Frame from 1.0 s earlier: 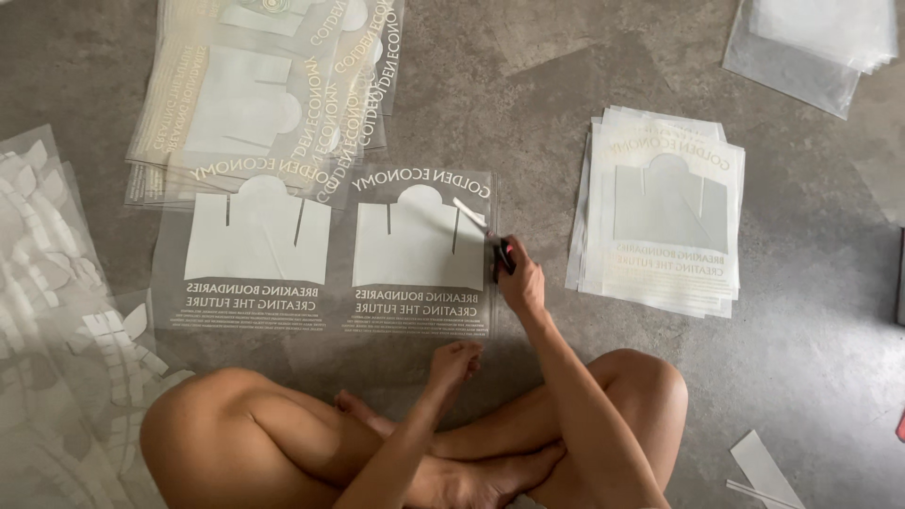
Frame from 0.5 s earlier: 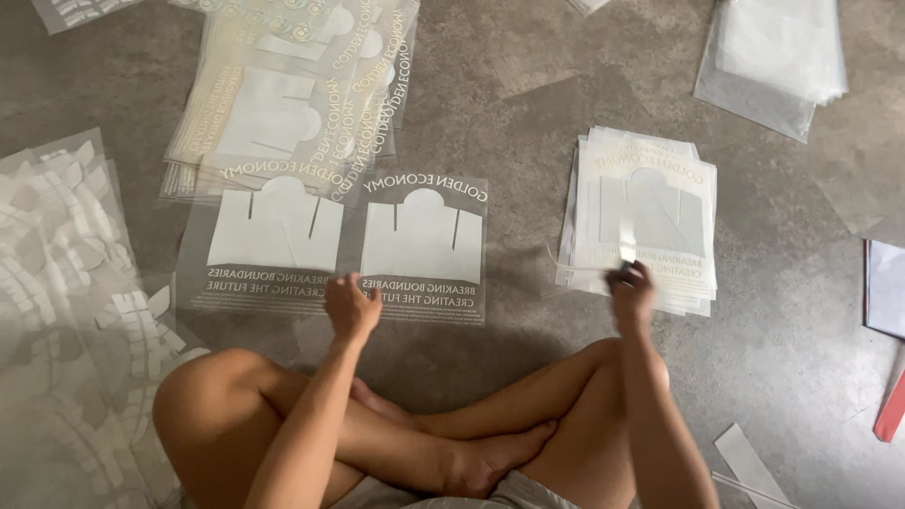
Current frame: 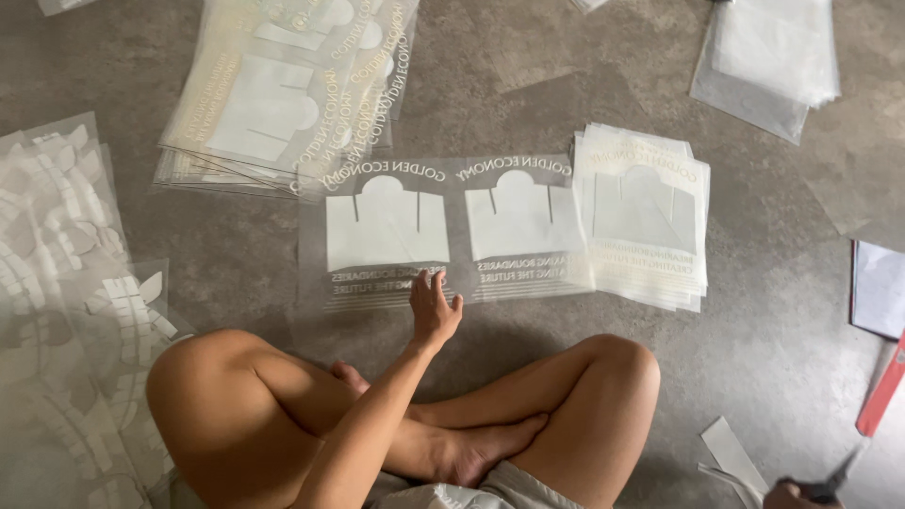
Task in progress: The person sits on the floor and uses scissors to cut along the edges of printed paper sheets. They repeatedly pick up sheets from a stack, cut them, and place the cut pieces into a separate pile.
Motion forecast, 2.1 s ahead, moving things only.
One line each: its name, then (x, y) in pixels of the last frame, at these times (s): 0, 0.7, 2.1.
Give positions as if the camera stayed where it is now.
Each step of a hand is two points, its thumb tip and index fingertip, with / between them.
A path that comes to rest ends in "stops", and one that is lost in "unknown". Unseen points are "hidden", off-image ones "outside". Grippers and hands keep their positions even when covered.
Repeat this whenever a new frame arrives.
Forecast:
black-handled scissors: (834, 481) (475, 349) (471, 328)
left hand: (457, 295)/(440, 272) (444, 289)/(425, 270) (463, 291)/(462, 298)
right hand: (764, 469)/(775, 472) (477, 349)/(469, 360) (470, 338)/(466, 338)

